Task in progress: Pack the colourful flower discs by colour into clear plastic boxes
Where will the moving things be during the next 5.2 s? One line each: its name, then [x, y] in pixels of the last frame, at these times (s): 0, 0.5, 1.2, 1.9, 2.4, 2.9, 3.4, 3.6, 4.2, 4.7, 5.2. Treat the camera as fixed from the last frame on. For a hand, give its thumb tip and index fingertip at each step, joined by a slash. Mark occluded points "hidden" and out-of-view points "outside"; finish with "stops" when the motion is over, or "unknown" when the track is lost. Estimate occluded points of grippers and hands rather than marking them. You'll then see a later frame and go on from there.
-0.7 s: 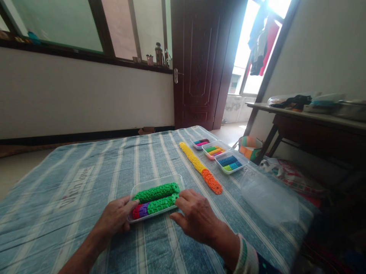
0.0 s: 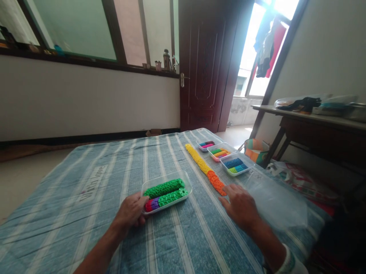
clear box of green, purple and red discs: [166, 195] [163, 192] [168, 172] [168, 158] stops
clear plastic box: [279, 201] [279, 201] [279, 201] [279, 201] [279, 201] [278, 197] [171, 193] [164, 193] [169, 194] stops
left hand: [151, 197]/[148, 204] [149, 196]/[147, 203] [155, 176]/[156, 179] [160, 158]/[158, 160] [158, 162]/[155, 166] [162, 181]/[159, 181] [153, 177]/[156, 175] [144, 175]/[152, 175] [158, 180]/[159, 181] [158, 182]/[159, 182] [160, 183]/[160, 182]
right hand: [222, 197]/[223, 197] [212, 184]/[212, 176] [215, 182]/[214, 177] [220, 177]/[216, 176] [249, 193]/[249, 186] [261, 199]/[257, 206] [175, 212]/[175, 220] [163, 216]/[165, 221] [194, 194]/[193, 192] [225, 189]/[215, 181] [226, 188]/[215, 181]

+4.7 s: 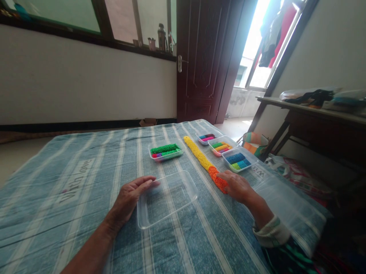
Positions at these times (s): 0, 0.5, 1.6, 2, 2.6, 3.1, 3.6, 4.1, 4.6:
clear plastic box: [167, 199] [166, 199] [165, 200] [164, 202] [161, 205] [148, 216] [146, 218] [152, 217] [155, 215]
bunch of orange flower discs: [224, 186] [224, 187] [224, 186] [224, 186] [224, 186] [180, 207] [151, 221] [150, 223] [148, 226]
left hand: [153, 181]/[155, 179] [156, 182]/[156, 180] [157, 182]/[157, 180] [158, 183]/[158, 181] [157, 183]/[158, 181] [158, 187]/[159, 184] stops
right hand: [227, 186]/[216, 178] [228, 186]/[216, 177] [227, 187]/[221, 180] [228, 187]/[225, 183] [227, 188]/[223, 185] [185, 205]/[185, 208] [158, 219]/[149, 230] [161, 217]/[143, 221] [156, 222]/[146, 223]

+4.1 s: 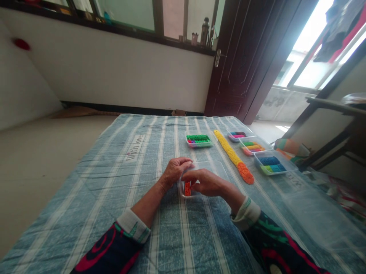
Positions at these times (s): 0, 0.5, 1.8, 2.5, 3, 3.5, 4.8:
left hand: [193, 163]/[193, 163] [193, 163]/[193, 164] [193, 164]/[194, 164] [194, 162]/[193, 162] [193, 162]/[193, 162] [194, 163]/[194, 163] [190, 195]/[195, 189]
right hand: [194, 188]/[181, 186] [191, 190]/[183, 188] [191, 189]/[184, 184] [192, 179]/[185, 176] [199, 181]/[190, 176] [196, 189]/[195, 186] [193, 193]/[187, 187]

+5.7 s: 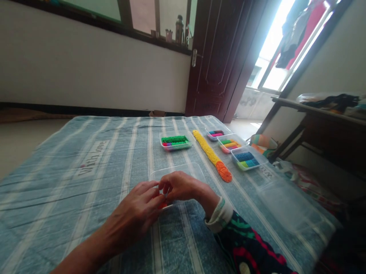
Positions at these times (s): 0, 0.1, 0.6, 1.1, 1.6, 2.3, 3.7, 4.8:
bunch of orange flower discs: [226, 177] [226, 177] [225, 175] [224, 173] [225, 176] [199, 181] [167, 200] [165, 203]
left hand: [162, 206]/[170, 201] [162, 205]/[169, 202] [161, 205]/[163, 208] [160, 207]/[163, 208] [160, 207]/[163, 209] [163, 210]/[163, 210] [164, 209]/[168, 202] [165, 209]/[169, 203]
right hand: [164, 203]/[159, 194] [165, 202]/[159, 194] [226, 170]/[219, 166] [226, 177]/[223, 170] [229, 179]/[228, 175] [199, 185]/[198, 184] [175, 196]/[161, 202] [172, 197]/[167, 200]

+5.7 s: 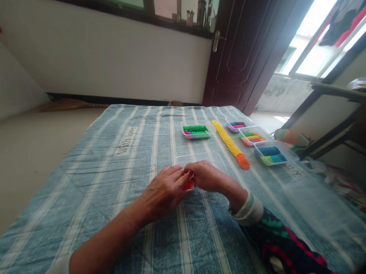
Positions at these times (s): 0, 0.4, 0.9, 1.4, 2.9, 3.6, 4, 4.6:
bunch of orange flower discs: [244, 163] [244, 163] [244, 163] [244, 163] [244, 160] [197, 180] [194, 180] [193, 182]
right hand: [189, 180]/[184, 179] [189, 176]/[183, 174] [188, 177]/[184, 176] [188, 178]/[183, 175] [248, 164]/[245, 161] [203, 178]/[196, 180] [200, 179]/[191, 180] [201, 177]/[189, 178]

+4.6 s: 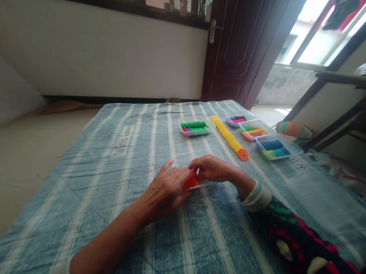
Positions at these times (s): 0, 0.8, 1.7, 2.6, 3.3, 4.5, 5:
bunch of orange flower discs: [193, 180] [197, 182] [197, 179] [199, 176] [194, 177] stops
left hand: [189, 190]/[195, 176] [193, 184]/[199, 176] [192, 180]/[200, 174] [193, 179]/[199, 176] [191, 181]/[195, 181] stops
right hand: [202, 175]/[189, 177] [202, 173]/[187, 171] [197, 175]/[188, 171] [198, 172]/[189, 170] [246, 153]/[239, 145] [245, 153]/[241, 148] [244, 153]/[241, 150]

